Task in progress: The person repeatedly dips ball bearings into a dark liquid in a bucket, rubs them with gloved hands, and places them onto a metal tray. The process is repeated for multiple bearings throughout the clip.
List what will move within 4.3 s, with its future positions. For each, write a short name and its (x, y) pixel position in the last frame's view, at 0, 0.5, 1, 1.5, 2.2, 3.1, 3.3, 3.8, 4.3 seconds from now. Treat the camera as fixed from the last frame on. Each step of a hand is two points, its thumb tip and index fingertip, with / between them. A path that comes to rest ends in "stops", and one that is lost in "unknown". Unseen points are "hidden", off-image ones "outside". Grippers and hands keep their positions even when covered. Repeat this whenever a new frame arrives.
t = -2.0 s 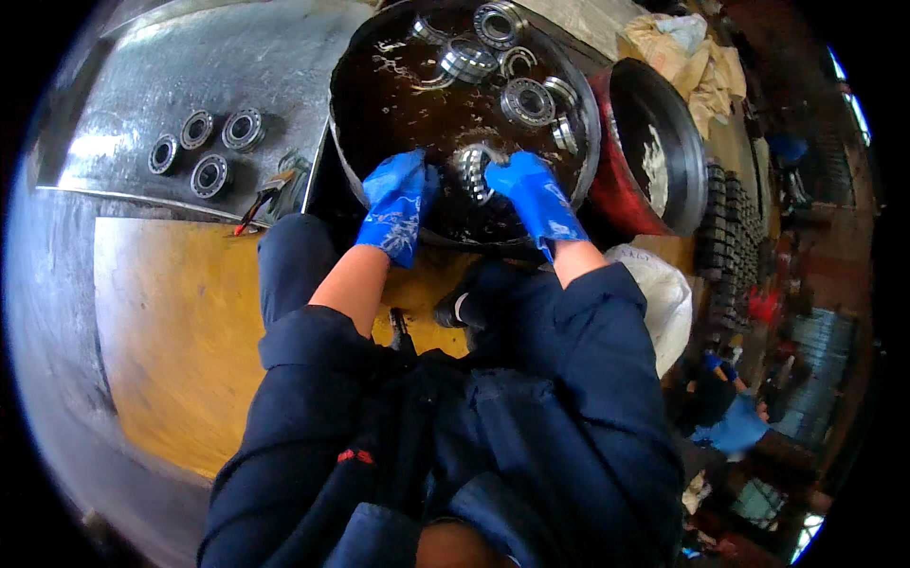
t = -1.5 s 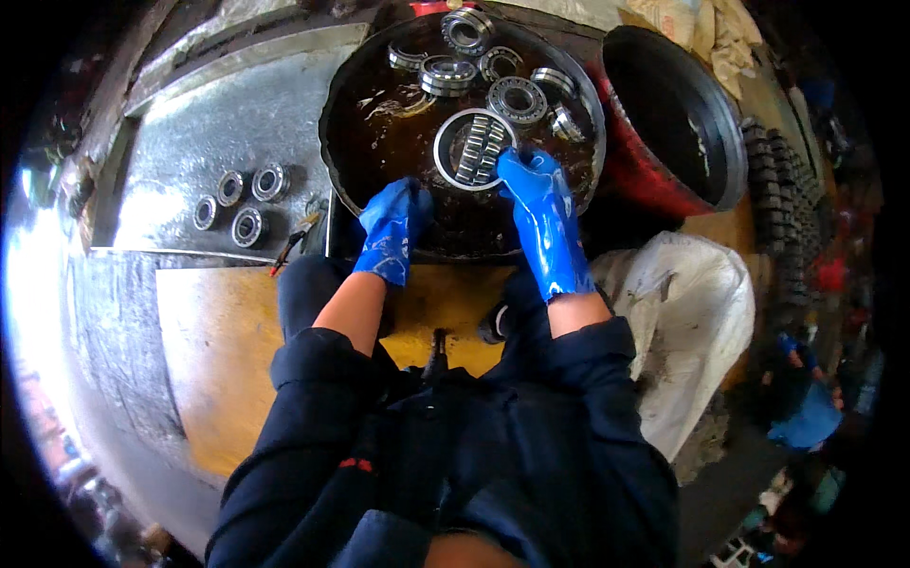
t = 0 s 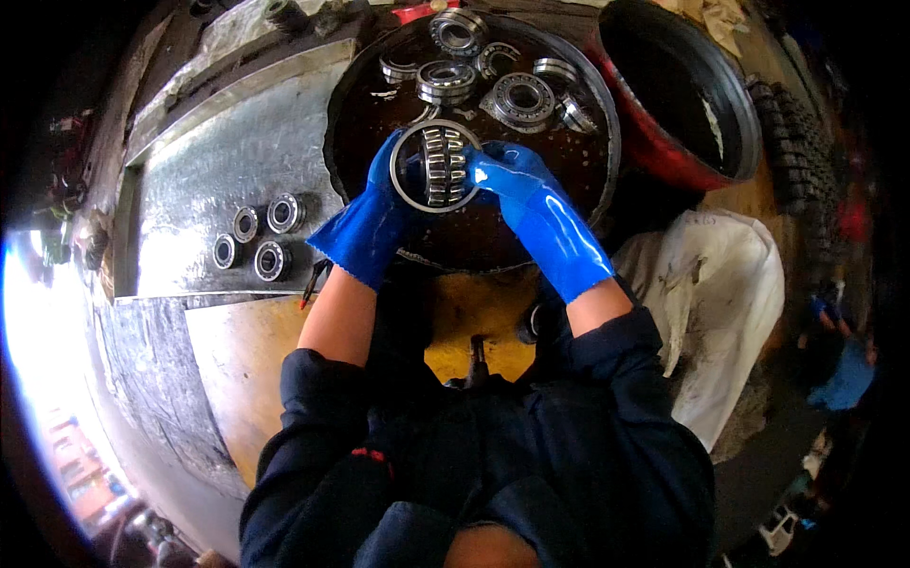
large steel roller bearing: (435, 166) (446, 160) (464, 167) (527, 134) (518, 142) (297, 178) (255, 246) (234, 260) (249, 229)
left hand: (404, 133)/(432, 132) (408, 142)/(423, 138) (410, 143)/(431, 149) (386, 119)/(415, 118) (402, 132)/(433, 124) (273, 182)/(292, 167) (241, 244)/(250, 231) (244, 261)/(243, 255) (324, 135)/(340, 119)
right hand: (471, 156)/(463, 151) (482, 133)/(472, 136) (468, 139)/(468, 137) (520, 127)/(481, 138) (526, 137)/(497, 135) (477, 151)/(472, 151) (476, 181)/(477, 179) (462, 210)/(457, 204) (475, 223)/(484, 195)

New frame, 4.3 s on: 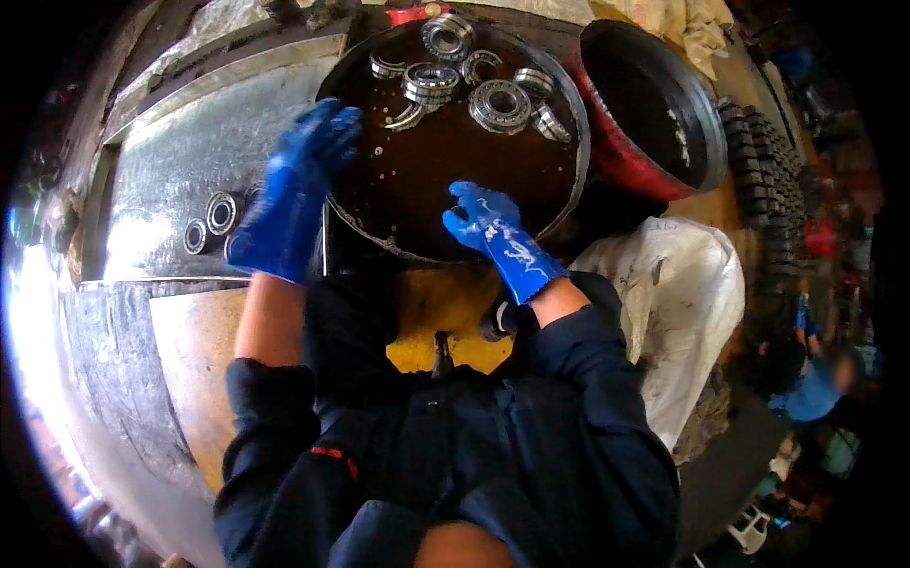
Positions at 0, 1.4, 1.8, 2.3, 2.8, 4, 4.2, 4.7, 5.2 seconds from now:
large steel roller bearing: (500, 105) (458, 175) hidden hidden hidden hidden hidden hidden hidden
left hand: (308, 121)/(323, 108) (324, 109)/(339, 94) (319, 109)/(334, 93) (329, 105)/(340, 95) (331, 111)/(347, 96) (328, 112)/(347, 97) (345, 96)/(360, 87) (335, 109)/(346, 100) (322, 113)/(341, 98)
right hand: (443, 217)/(453, 191) (442, 181)/(450, 174) (442, 211)/(450, 203) (449, 211)/(466, 194) (437, 208)/(469, 200) (448, 220)/(455, 202) (458, 215)/(463, 201) stops

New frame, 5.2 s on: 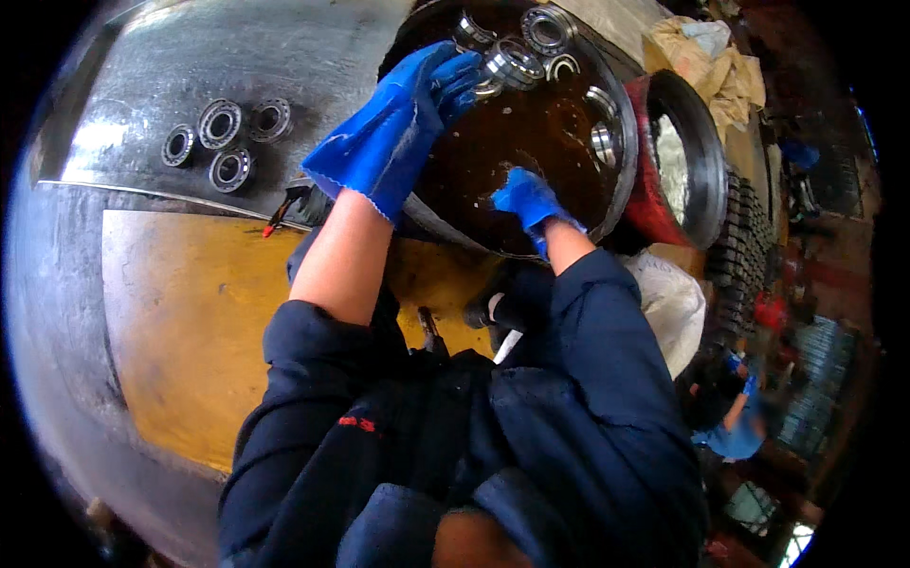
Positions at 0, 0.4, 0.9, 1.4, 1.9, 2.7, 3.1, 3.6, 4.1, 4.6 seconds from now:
left hand: (430, 53)/(451, 47) (439, 55)/(456, 48) (426, 53)/(446, 43) (416, 53)/(438, 43) (422, 51)/(445, 42) (432, 49)/(453, 41) (467, 46)/(491, 47) (494, 181)/(471, 142) (471, 177)/(452, 146) (470, 177)/(447, 148)
right hand: (492, 201)/(502, 190) (493, 196)/(505, 187) (493, 203)/(492, 189) (494, 204)/(496, 191) (499, 212)/(497, 200) (489, 204)/(486, 191) (496, 202)/(503, 188) (473, 199)/(477, 195) (464, 204)/(467, 195) (471, 198)/(476, 193)

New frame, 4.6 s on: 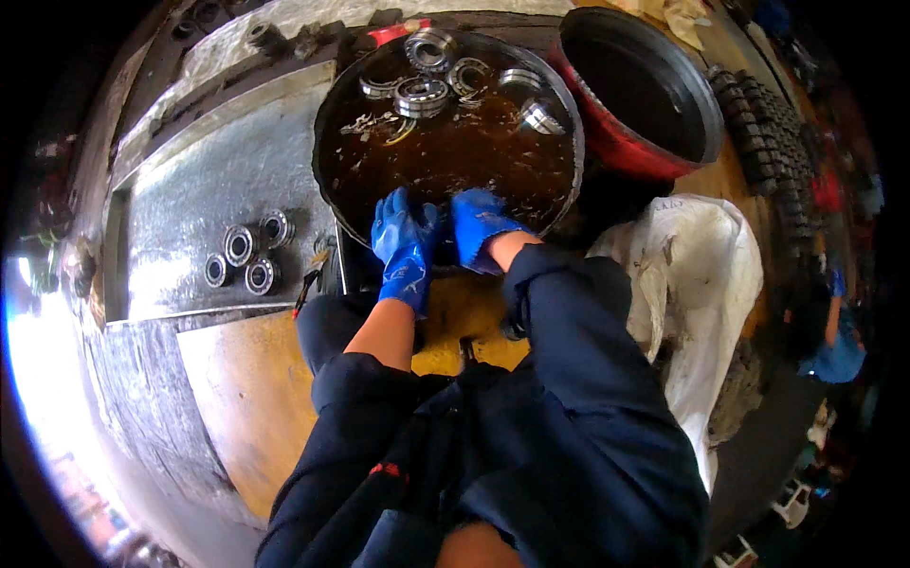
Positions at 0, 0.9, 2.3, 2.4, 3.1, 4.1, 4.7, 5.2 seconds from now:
left hand: (430, 206)/(403, 190) (426, 206)/(409, 189) (428, 203)/(418, 186) (430, 199)/(420, 182) (435, 200)/(427, 189) (435, 207)/(418, 191) (433, 211)/(416, 197) (433, 212)/(416, 198)
right hand: (453, 221)/(461, 215) (459, 210)/(466, 206) (475, 186)/(478, 188) (477, 182)/(479, 184) (464, 203)/(466, 193) (482, 207)/(482, 194) (473, 199)/(486, 195) (478, 213)/(484, 208)

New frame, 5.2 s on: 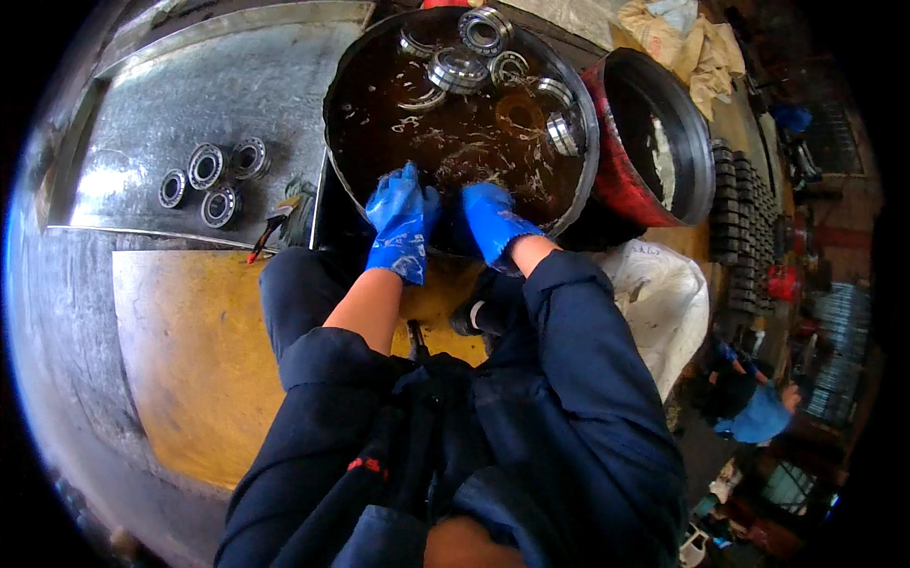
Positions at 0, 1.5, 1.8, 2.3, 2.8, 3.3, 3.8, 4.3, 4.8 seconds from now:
left hand: (428, 191)/(413, 171) (432, 191)/(418, 172) (452, 186)/(438, 166) (437, 189)/(421, 172) (436, 191)/(420, 171) (436, 188)/(425, 183) (431, 188)/(422, 181) (431, 187)/(430, 191) (439, 186)/(438, 189)
right hand: (462, 203)/(468, 200) (486, 210)/(488, 203) (492, 209)/(493, 201) (481, 207)/(484, 202) (480, 209)/(480, 201) (474, 199)/(482, 196) (484, 197)/(489, 194) (489, 193)/(493, 193) (492, 192)/(494, 193)

